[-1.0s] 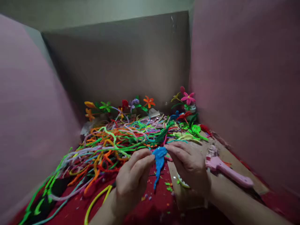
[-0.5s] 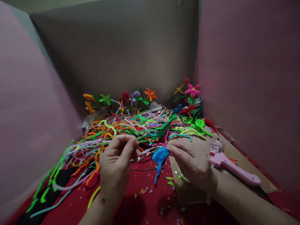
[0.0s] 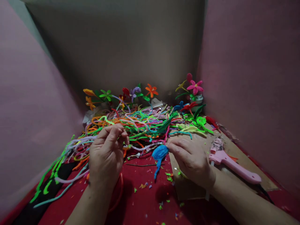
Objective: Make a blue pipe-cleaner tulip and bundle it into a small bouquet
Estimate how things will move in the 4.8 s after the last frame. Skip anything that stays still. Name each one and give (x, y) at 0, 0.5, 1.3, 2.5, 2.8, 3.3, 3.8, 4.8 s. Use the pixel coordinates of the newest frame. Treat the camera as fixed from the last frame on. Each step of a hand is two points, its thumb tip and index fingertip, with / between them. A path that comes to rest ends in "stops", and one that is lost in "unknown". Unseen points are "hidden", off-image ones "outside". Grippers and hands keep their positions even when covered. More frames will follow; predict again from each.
blue pipe-cleaner petal: (160, 153) (162, 149) (162, 149) (169, 135) (173, 130) stops
left hand: (119, 129)/(121, 131) (113, 127)/(112, 135) (156, 151)/(156, 146) (117, 129)/(115, 132) (145, 137)/(150, 141) (158, 148)/(153, 153) (159, 148)/(154, 163) (167, 164)/(161, 160)
right hand: (175, 151)/(165, 146) (174, 147)/(166, 143) (174, 148)/(166, 144) (173, 138)/(170, 138) (175, 134)/(173, 135) (175, 134)/(175, 135) (175, 135)/(175, 137) (175, 136)/(175, 138)

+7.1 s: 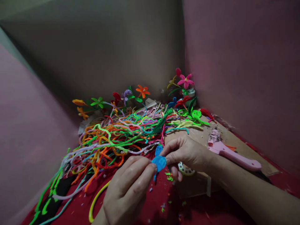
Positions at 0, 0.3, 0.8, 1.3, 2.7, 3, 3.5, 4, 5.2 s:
blue pipe-cleaner petal: (159, 163) (158, 158) (157, 145) (158, 150) (157, 149) (157, 150) (157, 151) (157, 151) (170, 126)
left hand: (144, 171)/(158, 166) (145, 166)/(155, 162) (149, 150)/(148, 141) (153, 154)/(154, 149) (152, 156)/(154, 154) (152, 157)/(156, 156) (152, 157)/(156, 157) (151, 155)/(154, 153) unknown
right hand: (162, 163)/(156, 161) (160, 158)/(158, 159) (162, 151)/(164, 154) (162, 156)/(163, 158) (164, 152)/(163, 162) (165, 152)/(168, 164) (164, 153)/(169, 165) (162, 155)/(166, 164) (170, 132)/(173, 135)

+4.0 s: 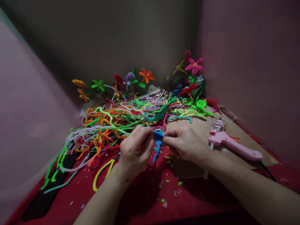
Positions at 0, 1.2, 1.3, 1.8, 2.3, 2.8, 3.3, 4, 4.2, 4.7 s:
blue pipe-cleaner petal: (158, 134) (173, 112) (173, 112) (170, 114) (166, 118) (166, 122) (161, 130) (154, 144) (154, 146) (152, 146)
right hand: (163, 139)/(166, 147) (173, 117)/(176, 121) (173, 118)/(175, 121) (169, 122)/(173, 125) (167, 124)/(167, 130) (167, 125)/(166, 131) (169, 134)/(161, 130) (162, 144)/(154, 139) (163, 144)/(156, 141) (164, 143)/(157, 140)

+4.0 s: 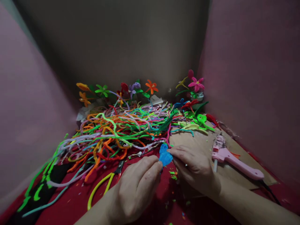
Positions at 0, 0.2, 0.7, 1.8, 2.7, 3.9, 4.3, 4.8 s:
blue pipe-cleaner petal: (165, 159) (164, 161) (162, 161) (166, 150) (165, 162) (171, 135) (172, 130) (124, 106)
left hand: (153, 177)/(163, 167) (157, 166)/(162, 161) (136, 143)/(138, 154) (160, 152)/(162, 147) (158, 158)/(163, 159) (169, 144)/(166, 144) (177, 143)/(173, 146) (137, 122)/(134, 122)
right hand: (173, 159)/(166, 154) (174, 160)/(166, 156) (174, 159)/(167, 155) (168, 153)/(166, 159) (168, 166)/(169, 169) (172, 146)/(169, 146) (178, 144)/(171, 138) (211, 151)/(200, 139)

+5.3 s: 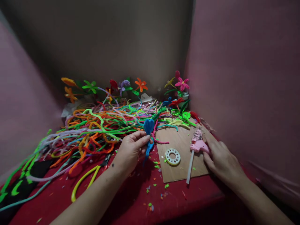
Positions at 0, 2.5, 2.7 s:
blue pipe-cleaner petal: (149, 127) (137, 129) (137, 129)
pink hot glue gun: (201, 146) (166, 132) (167, 132)
left hand: (151, 136)/(149, 137) (138, 135)/(141, 139) (137, 135)/(138, 141)
right hand: (205, 149)/(203, 133) (165, 141)/(160, 139) (165, 144)/(162, 142)

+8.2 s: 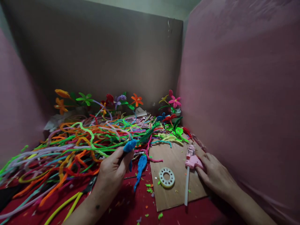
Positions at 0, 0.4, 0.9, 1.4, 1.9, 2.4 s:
blue pipe-cleaner petal: (130, 147) (139, 153) (148, 162) (145, 162) (145, 162) (140, 160)
pink hot glue gun: (194, 161) (198, 167) stops
left hand: (134, 154)/(135, 152) (146, 162)/(147, 168) (156, 173)/(161, 173) (142, 160)/(141, 154) (140, 163)/(141, 164) (135, 157)/(136, 157)
right hand: (199, 163)/(195, 147) (166, 164)/(161, 158) (148, 166)/(140, 175) (148, 168)/(139, 168) (150, 169)/(140, 161) (146, 165)/(147, 176)

